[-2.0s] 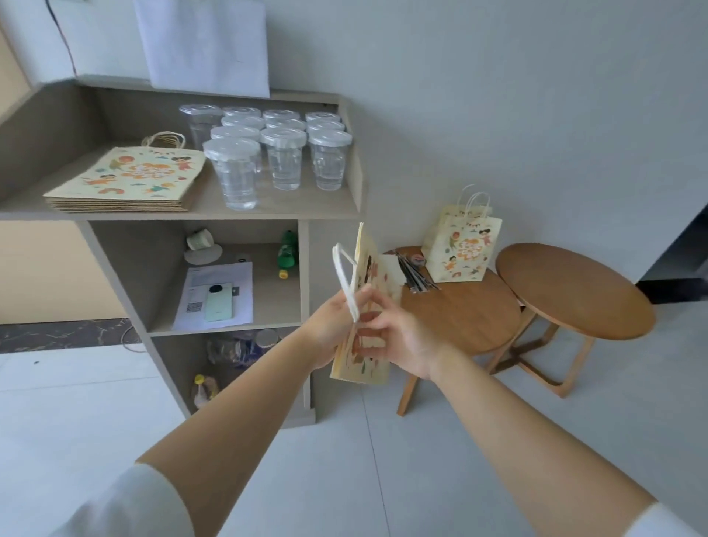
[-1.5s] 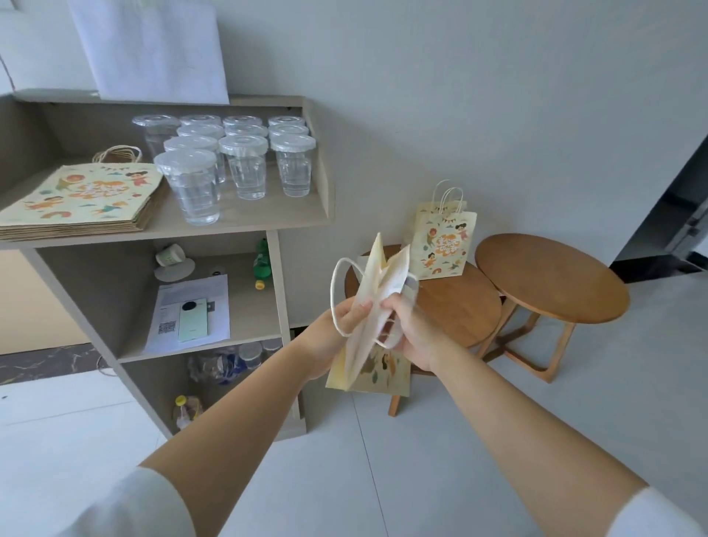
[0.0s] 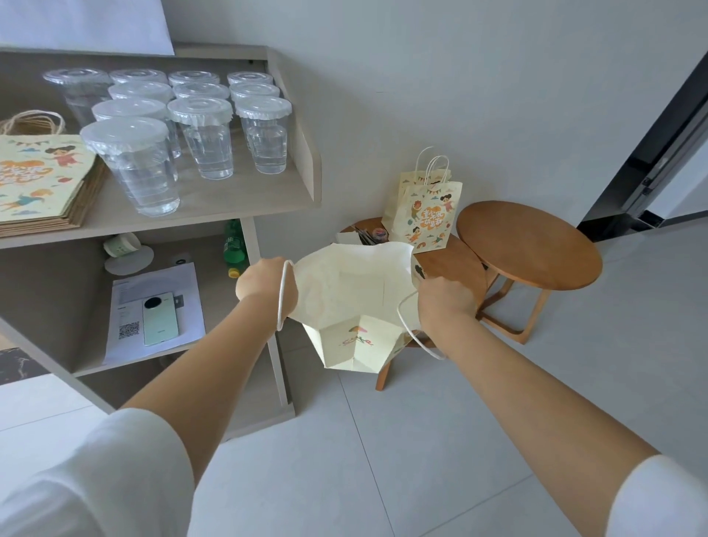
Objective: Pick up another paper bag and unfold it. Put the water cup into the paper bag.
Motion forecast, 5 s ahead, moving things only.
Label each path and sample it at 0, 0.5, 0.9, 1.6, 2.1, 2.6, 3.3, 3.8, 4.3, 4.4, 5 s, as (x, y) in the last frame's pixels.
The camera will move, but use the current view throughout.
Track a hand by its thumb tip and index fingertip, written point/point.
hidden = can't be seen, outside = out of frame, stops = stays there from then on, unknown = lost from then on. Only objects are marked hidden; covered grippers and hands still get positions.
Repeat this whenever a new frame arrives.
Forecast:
cream printed paper bag: (354, 304) (367, 314) (393, 283) (409, 264) (412, 293) (412, 293) (412, 293) (412, 293) (412, 293) (412, 293) (405, 258)
lidded clear water cup: (138, 166) (138, 166) (138, 166) (138, 166) (138, 166) (138, 166) (131, 165) (290, 226) (437, 236) (450, 233) (466, 215)
left hand: (274, 282)/(282, 281) (296, 300)/(302, 302) (355, 272)/(356, 281) (390, 236)/(387, 249) (375, 224)/(370, 242) (231, 202)/(197, 193) (180, 181)/(123, 169) (324, 250)/(285, 223) (437, 273)/(428, 247) (439, 256)/(436, 249) (416, 247)/(399, 265)
right hand: (438, 296)/(434, 292) (434, 311)/(433, 302) (432, 275)/(430, 277) (430, 239)/(432, 242) (410, 212)/(403, 209) (275, 188)/(267, 163) (119, 155)/(108, 122) (294, 243)/(264, 181) (440, 248)/(421, 207) (454, 243)/(435, 202) (473, 218)/(451, 184)

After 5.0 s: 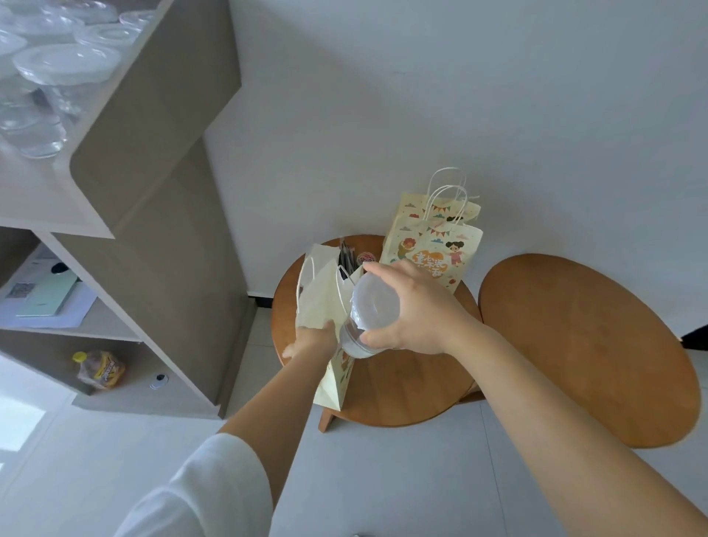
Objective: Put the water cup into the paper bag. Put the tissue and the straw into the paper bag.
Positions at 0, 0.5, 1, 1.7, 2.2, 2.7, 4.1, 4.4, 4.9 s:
cream printed paper bag: (325, 321) (336, 309) (336, 310) (353, 310) (360, 314) (353, 318) stops
lidded clear water cup: (370, 314) (372, 229) (352, 249) (350, 299) (350, 325) hidden hidden hidden hidden
white tissue: (319, 265) (319, 265) (319, 265) (319, 265) (319, 265) (319, 265) (322, 267) (322, 265) (322, 249)
wrapped black straw: hidden hidden hidden hidden hidden hidden (351, 270) (349, 272) (337, 248)
left hand: (324, 318)/(301, 331) (325, 333)/(299, 297) (316, 324)/(305, 265) (331, 321)/(323, 258) (338, 323)/(322, 261) (337, 279)/(321, 256) (312, 267)/(306, 267) (319, 266)/(314, 267) (330, 248)/(334, 242)
right hand: (361, 329)/(362, 253) (362, 235)/(373, 176) (336, 252)/(350, 215) (368, 328)/(361, 292) (347, 336)/(350, 304) (351, 268)/(353, 262) (348, 283)/(352, 283) (345, 284)/(348, 286) (334, 253)/(338, 251)

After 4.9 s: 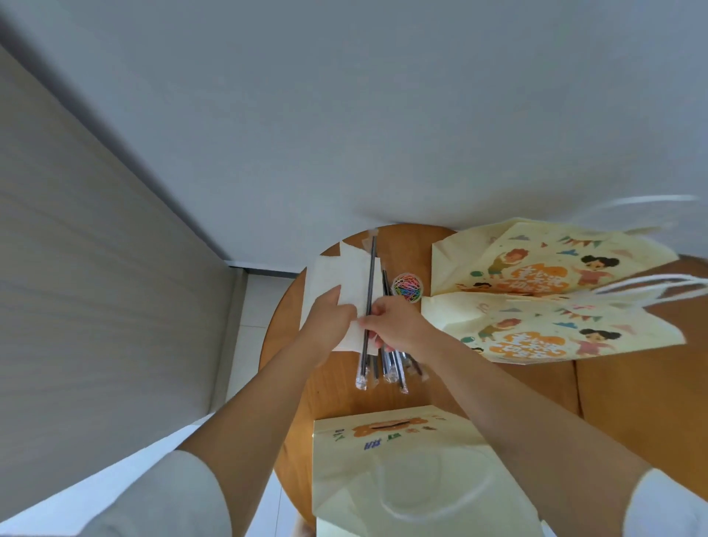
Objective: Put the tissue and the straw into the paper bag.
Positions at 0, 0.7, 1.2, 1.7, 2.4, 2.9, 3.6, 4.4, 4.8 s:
cream printed paper bag: (415, 476) (415, 476) (415, 476) (402, 479) (407, 449) (395, 439) (397, 445) (409, 445) (411, 444)
white tissue: (337, 297) (608, 382) outside outside hidden hidden hidden hidden hidden
wrapped black straw: (367, 310) (585, 431) outside outside hidden hidden hidden hidden hidden
left hand: (354, 308)/(360, 288) (642, 422)/(623, 383) outside outside/(389, 530) outside/(344, 507) (372, 514)/(362, 476) (373, 519)/(368, 479) outside/(472, 518) (506, 533)/(482, 506)
right hand: (361, 317)/(369, 323) (579, 409)/(585, 380) outside outside (572, 522)/(557, 518) outside/(496, 470) (520, 500)/(534, 507) outside/(498, 515) outside/(508, 527)

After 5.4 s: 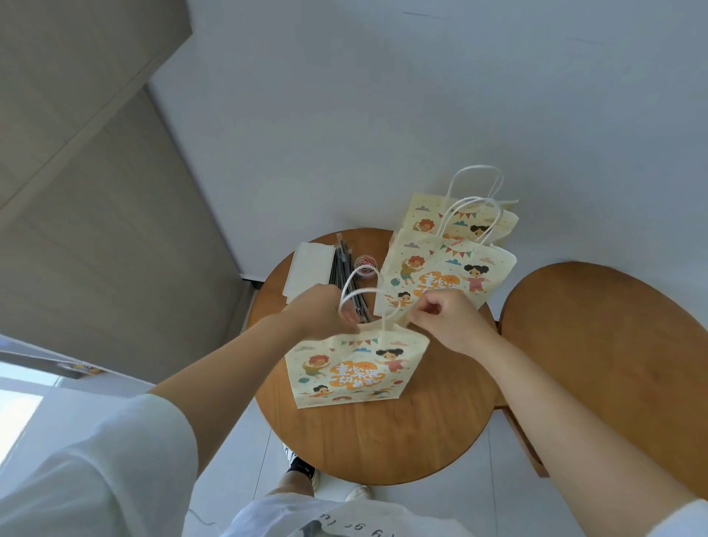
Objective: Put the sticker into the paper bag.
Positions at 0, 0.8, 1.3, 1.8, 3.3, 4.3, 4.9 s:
cream printed paper bag: (355, 363) (369, 390) (369, 390) (369, 390) (352, 369) stops
red paper clip: hidden (335, 263) (328, 273) (329, 263) (351, 335) hidden hidden
left hand: (358, 326)/(357, 321) (332, 261)/(340, 266) (326, 268)/(334, 272) (329, 261)/(337, 264) (359, 330)/(350, 333) (354, 325)/(343, 333) (347, 322)/(341, 331)
right hand: (408, 312)/(411, 322) (367, 261)/(367, 262) (370, 258)/(369, 259) (345, 242)/(344, 247) (371, 324)/(365, 322) (364, 314)/(354, 318) (355, 325)/(351, 327)

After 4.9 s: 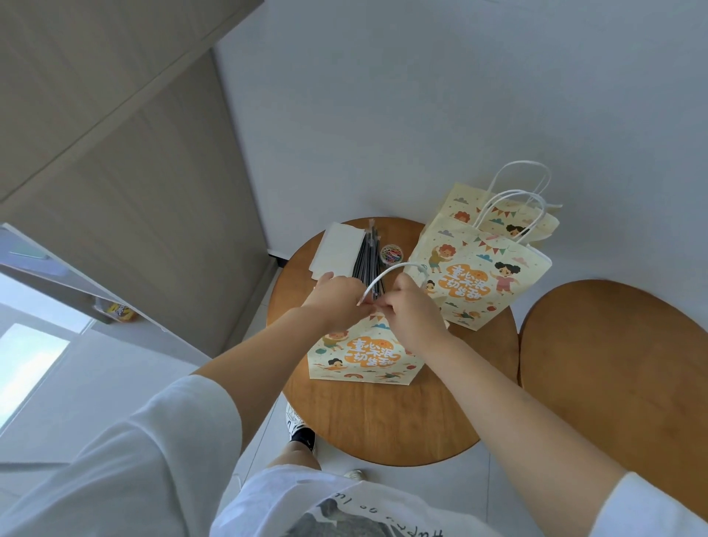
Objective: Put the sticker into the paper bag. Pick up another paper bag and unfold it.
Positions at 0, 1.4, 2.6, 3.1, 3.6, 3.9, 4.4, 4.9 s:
cream printed paper bag: (367, 349) (431, 337) (468, 306) stops
left hand: (374, 297)/(365, 306) (425, 289)/(421, 292) (338, 314)/(345, 282) outside outside outside outside outside
right hand: (381, 301)/(376, 303) (507, 308)/(504, 316) (394, 336)/(394, 311) outside outside outside outside outside

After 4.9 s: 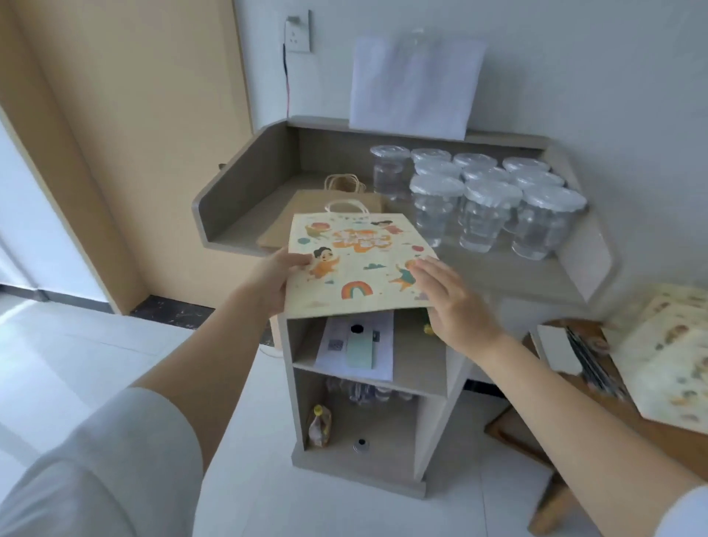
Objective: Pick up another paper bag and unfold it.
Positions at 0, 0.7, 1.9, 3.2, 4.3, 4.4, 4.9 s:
cream printed paper bag: (356, 260) (493, 459) outside (665, 487) (628, 430) (632, 436) (632, 436)
left hand: (310, 260)/(318, 254) (480, 488)/(516, 478) outside (615, 437)/(620, 446) (650, 373)/(661, 382) (652, 371)/(663, 384) (622, 365)/(626, 382)
right hand: (429, 293)/(415, 269) (639, 439)/(606, 439) outside outside outside outside (696, 366)/(678, 363)

